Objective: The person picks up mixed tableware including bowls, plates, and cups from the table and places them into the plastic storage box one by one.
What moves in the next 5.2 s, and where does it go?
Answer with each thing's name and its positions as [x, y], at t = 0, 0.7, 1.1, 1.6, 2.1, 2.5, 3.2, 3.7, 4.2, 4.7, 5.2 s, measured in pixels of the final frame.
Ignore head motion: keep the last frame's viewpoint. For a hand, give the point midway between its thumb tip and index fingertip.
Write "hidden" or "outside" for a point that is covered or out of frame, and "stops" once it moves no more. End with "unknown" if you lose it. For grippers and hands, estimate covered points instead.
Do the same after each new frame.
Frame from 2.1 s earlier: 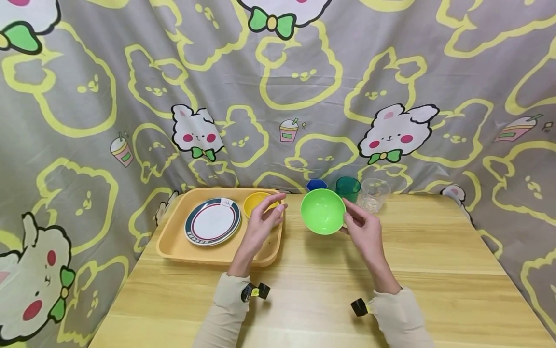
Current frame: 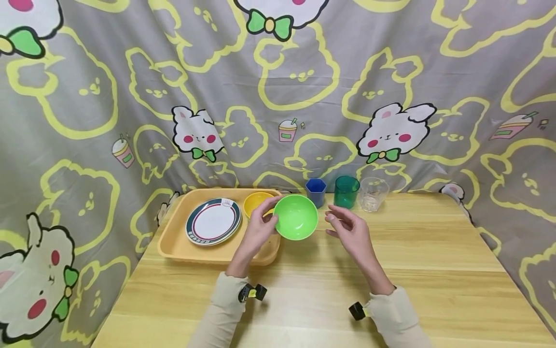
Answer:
light green plastic bowl: [295, 217] [262, 225] [258, 234] [256, 230] [256, 211] [259, 207] stops
left hand: [280, 208] [248, 213] [245, 221] [243, 220] [241, 204] [245, 198] [247, 201] [247, 203] [248, 197] stops
right hand: [330, 212] [348, 212] [362, 208] [368, 205] [369, 203] [372, 203] [387, 194] [385, 193] [380, 193] [381, 195] [387, 198]

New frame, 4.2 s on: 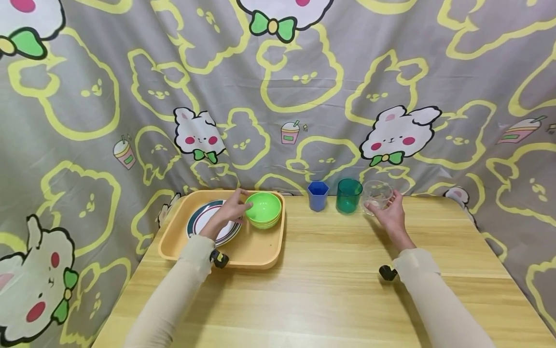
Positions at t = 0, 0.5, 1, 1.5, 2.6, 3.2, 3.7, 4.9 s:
clear plastic cup: [377, 197] [379, 199] [384, 203] [383, 205] [357, 209] [343, 212] [327, 216] [310, 225]
left hand: [250, 199] [247, 198] [247, 196] [252, 197] [278, 203] [295, 207] [305, 214] [306, 221]
right hand: [383, 197] [384, 198] [391, 202] [390, 203] [361, 208] [349, 212] [335, 219] [317, 226]

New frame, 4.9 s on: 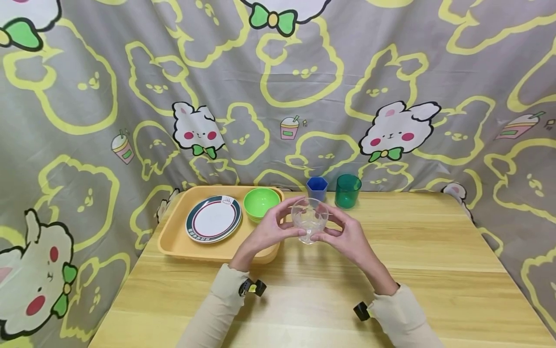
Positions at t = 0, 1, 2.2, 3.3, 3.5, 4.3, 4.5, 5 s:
clear plastic cup: [309, 219] [272, 224] [261, 235] stops
left hand: [306, 216] [268, 216] [256, 233] [256, 235] [256, 235] [248, 222] [249, 217] [260, 210]
right hand: [317, 221] [325, 217] [361, 191] [355, 189] [352, 191] [360, 193] stops

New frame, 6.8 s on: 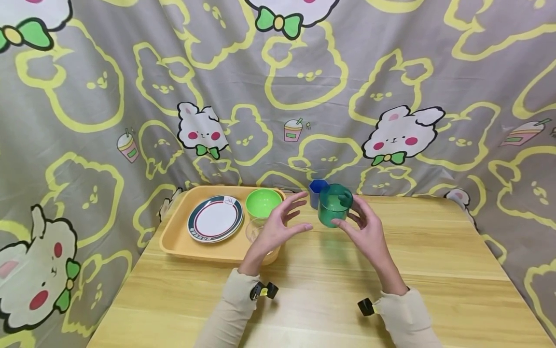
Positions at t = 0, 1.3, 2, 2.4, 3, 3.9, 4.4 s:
translucent dark green cup: [334, 206] [318, 214] [308, 216] [288, 210] [263, 213] [261, 224] [261, 224]
left hand: [308, 209] [315, 214] [304, 214] [282, 208] [257, 212] [256, 223] [257, 226]
right hand: [342, 208] [328, 219] [328, 215] [332, 212] [342, 205] [334, 196] [326, 195]

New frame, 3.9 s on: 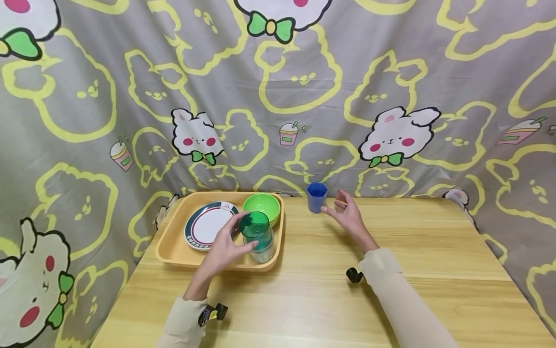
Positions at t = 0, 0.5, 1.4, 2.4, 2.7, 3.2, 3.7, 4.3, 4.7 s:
blue hexagonal cup: [317, 197] [317, 197] [317, 197] [334, 204] [335, 202] [337, 202] [329, 207] [321, 213] [316, 218]
left hand: [253, 230] [254, 232] [252, 229] [255, 216] [257, 214] [260, 212] [270, 210] [287, 208] [299, 210]
right hand: [332, 199] [324, 198] [321, 196] [340, 201] [342, 200] [345, 199] [337, 203] [329, 208] [322, 215]

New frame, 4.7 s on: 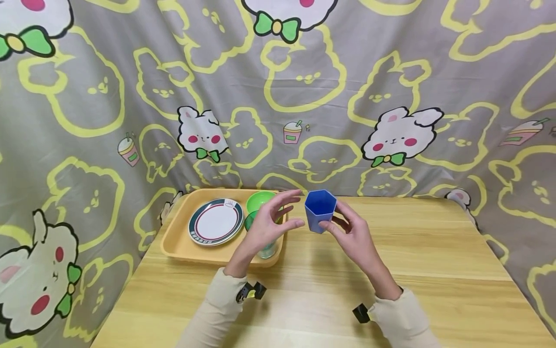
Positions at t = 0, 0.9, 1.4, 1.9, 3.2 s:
blue hexagonal cup: [320, 211] [311, 217] [298, 216] [268, 209] hidden
left hand: [302, 207] [308, 213] [293, 211] [263, 205] unknown
right hand: [324, 212] [315, 219] [316, 219] [336, 221] unknown

